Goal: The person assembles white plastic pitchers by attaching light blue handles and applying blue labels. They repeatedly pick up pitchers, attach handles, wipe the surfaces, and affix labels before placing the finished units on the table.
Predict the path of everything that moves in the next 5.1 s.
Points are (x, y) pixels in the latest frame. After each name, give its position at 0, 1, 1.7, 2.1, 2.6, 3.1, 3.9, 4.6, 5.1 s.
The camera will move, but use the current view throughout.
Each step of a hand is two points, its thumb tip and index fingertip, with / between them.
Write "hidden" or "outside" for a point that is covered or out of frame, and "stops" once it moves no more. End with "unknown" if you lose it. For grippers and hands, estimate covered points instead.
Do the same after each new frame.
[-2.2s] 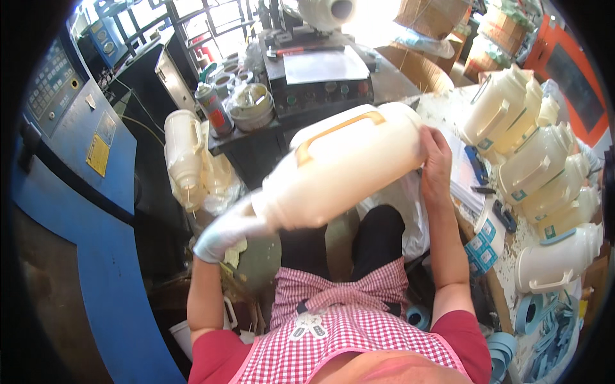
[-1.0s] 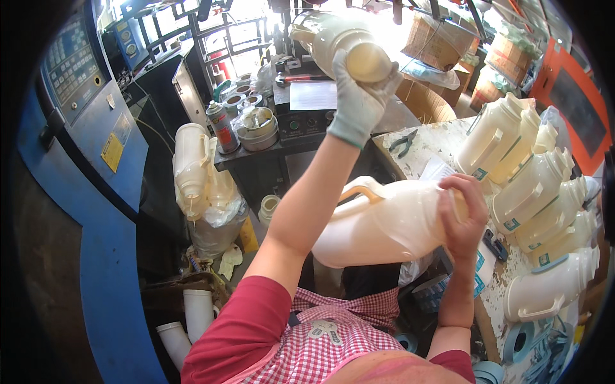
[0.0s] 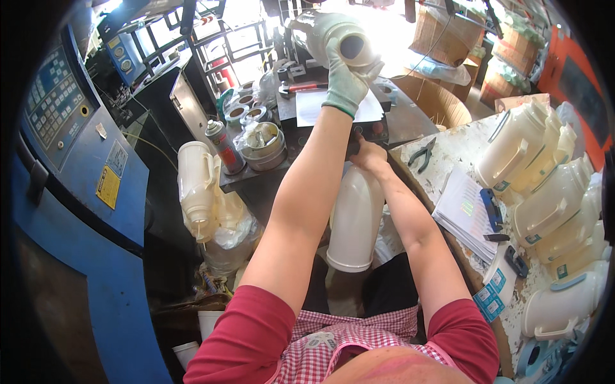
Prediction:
white plastic pitcher: (336, 40) (349, 46) stops
white plastic pitcher: (356, 216) (395, 316) (316, 255) (314, 270) (337, 286) (333, 293) (334, 297) (367, 304) (370, 271)
light blue U-shaped handle: hidden hidden hidden hidden hidden hidden (339, 234) (359, 229) (363, 275)
left hand: (330, 39)/(357, 39) (399, 308)/(411, 260) (262, 205)/(260, 199) (264, 212)/(275, 195) (326, 254)/(309, 266) (293, 207)/(328, 214) (288, 259)/(310, 246) (322, 246)/(336, 246) (272, 267)/(314, 266)
right hand: (354, 160)/(359, 133) (434, 264)/(436, 239) unknown

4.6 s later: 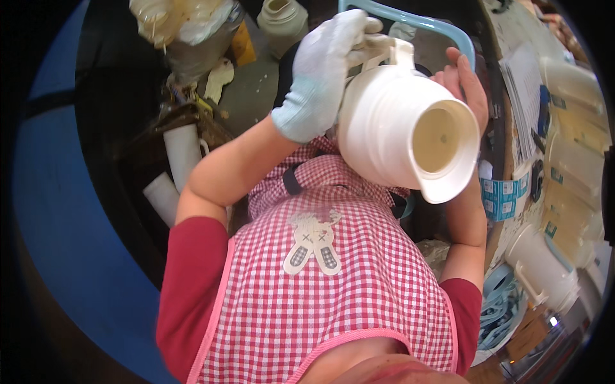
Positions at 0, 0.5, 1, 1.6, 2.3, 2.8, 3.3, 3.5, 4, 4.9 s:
white plastic pitcher: (404, 130) (393, 83) (363, 113) (367, 115) (444, 155) (567, 235) (541, 221) (504, 170) (362, 86) (355, 87)
light blue U-shaped handle: (413, 19) (383, 85) (353, 146) (357, 149) (393, 196) (582, 208) (505, 227) (432, 187) (351, 138) (345, 140)
left hand: (355, 17)/(373, 27) (259, 30)/(334, 47) (404, 42)/(407, 9) (424, 20)/(400, 25) unknown
right hand: (466, 60)/(442, 50) (437, 58)/(415, 57) (431, 10)/(400, 4) (409, 21)/(395, 21) (457, 168)/(448, 143) (576, 261)/(574, 259) (549, 255)/(546, 242) (532, 188)/(525, 177) (534, 141)/(538, 134) (528, 94)/(532, 109)

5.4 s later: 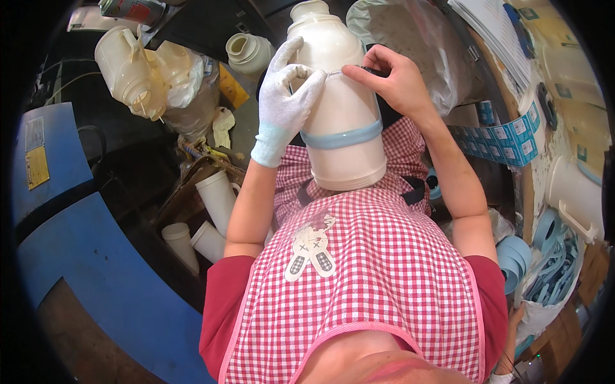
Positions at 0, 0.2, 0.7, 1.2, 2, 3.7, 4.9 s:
white plastic pitcher: (336, 106) (337, 106) (336, 104) (327, 100) (304, 83) (369, 102) (341, 110)
light blue U-shaped handle: (343, 138) (344, 138) (345, 142) (332, 134) (305, 106) (396, 136) (380, 141)
light blue U-shaped handle: hidden hidden hidden hidden hidden (550, 279) outside
small clear lettered sticker: (332, 73) (333, 74) (334, 77) (327, 72) (293, 67) hidden hidden
left hand: (319, 75)/(315, 76) (324, 76)/(314, 75) (309, 80)/(303, 71) (300, 68)/(303, 61) (323, 0)/(333, 11) (396, 99)/(419, 41) (358, 122)/(369, 52)
right hand: (348, 72)/(369, 74) (347, 71)/(372, 72) (324, 48)/(356, 49) (329, 43)/(345, 41) (511, 133)/(529, 134) (550, 151)/(542, 131) (521, 33)/(522, 35)

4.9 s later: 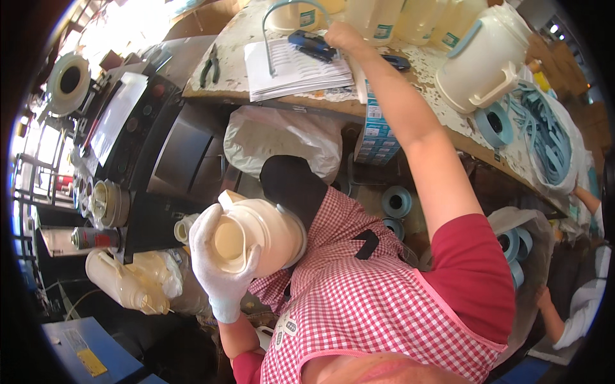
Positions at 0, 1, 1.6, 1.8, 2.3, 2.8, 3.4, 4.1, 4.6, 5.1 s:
white plastic pitcher: (258, 236) (480, 149) (491, 64) (466, 68) (461, 70) (487, 98) (267, 204) (266, 199) (264, 201) (259, 205)
light blue U-shaped handle: (300, 230) (453, 203) (477, 37) (449, 43) (441, 46) (487, 120) (253, 236) (248, 233) (243, 235) (241, 240)
light blue U-shaped handle: (293, 8) (293, 53) stops
left hand: (253, 245)/(216, 211) (162, 144)/(195, 104) (306, 160)/(318, 145) (301, 164)/(314, 153) (283, 176)/(296, 167) (283, 176)/(296, 164) (175, 149)/(190, 123) (181, 145)/(195, 140) (190, 134)/(200, 135) (183, 145)/(189, 135)
right hand: (322, 36)/(326, 35) (565, 148)/(550, 137) (551, 65)/(545, 70) (514, 59)/(514, 68) (492, 110)/(499, 102) (535, 106)/(522, 95) (324, 174)/(318, 165) (534, 173)/(537, 174) (428, 147)/(436, 138) (422, 149)/(427, 141)

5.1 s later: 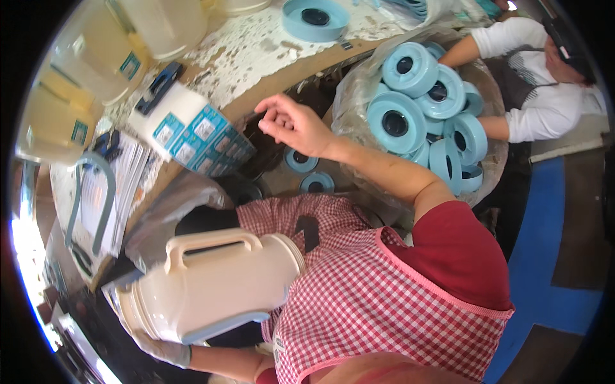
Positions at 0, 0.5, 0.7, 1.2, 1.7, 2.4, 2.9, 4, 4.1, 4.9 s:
white plastic pitcher: (211, 288) (218, 307) (211, 301) (183, 117) outside outside outside (242, 325) (233, 332) (229, 306)
light blue U-shaped handle: (231, 324) (247, 311) (244, 299) (171, 139) (188, 12) (188, 12) (188, 12) (194, 302) (200, 317) (205, 293)
left hand: (131, 330)/(125, 313) (143, 353)/(137, 338) (129, 356)/(122, 336) outside outside outside outside (205, 366)/(222, 351) (188, 369)/(207, 356) (174, 328)/(190, 323)
right hand: (264, 126)/(262, 111) (235, 80)/(232, 83) (169, 208)/(161, 207) (229, 27)/(248, 53) outside (295, 327)/(205, 340) unknown

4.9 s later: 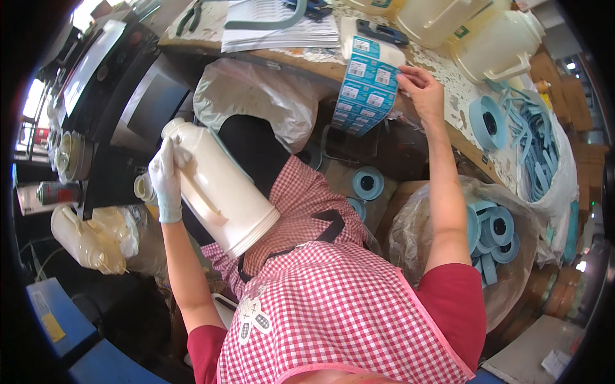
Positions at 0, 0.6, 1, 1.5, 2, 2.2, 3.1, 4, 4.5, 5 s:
white plastic pitcher: (221, 187) (224, 185) (226, 184) (224, 191) (222, 189) (224, 172) (493, 68) (498, 57) stops
white plastic pitcher: (498, 48) (498, 48) (498, 48) (498, 48) (498, 48) (498, 48) (498, 48) (437, 14) (315, 86) (197, 201)
light blue U-shaped handle: (226, 157) (232, 157) (234, 153) (226, 157) (208, 195) (200, 216) (470, 54) (485, 53) stops
blue barcode label: hidden hidden (308, 175) (252, 209) (248, 212) hidden hidden hidden hidden hidden
left hand: (167, 140)/(180, 156) (177, 138)/(191, 156) (181, 138)/(192, 143) (177, 143)/(188, 152) (178, 136)/(194, 155) (131, 152)/(143, 132) (308, 98)/(312, 77) (290, 125)/(298, 111) (184, 118)/(168, 77) (120, 165)/(142, 181)
right hand: (398, 75)/(400, 68) (416, 71)/(416, 65) (326, 179)/(328, 178) (249, 203)/(251, 193) (244, 182)/(248, 155) (234, 145)/(236, 138) (529, 109)/(514, 115) outside/(455, 3) (433, 75)/(407, 60) (381, 57)/(386, 48)

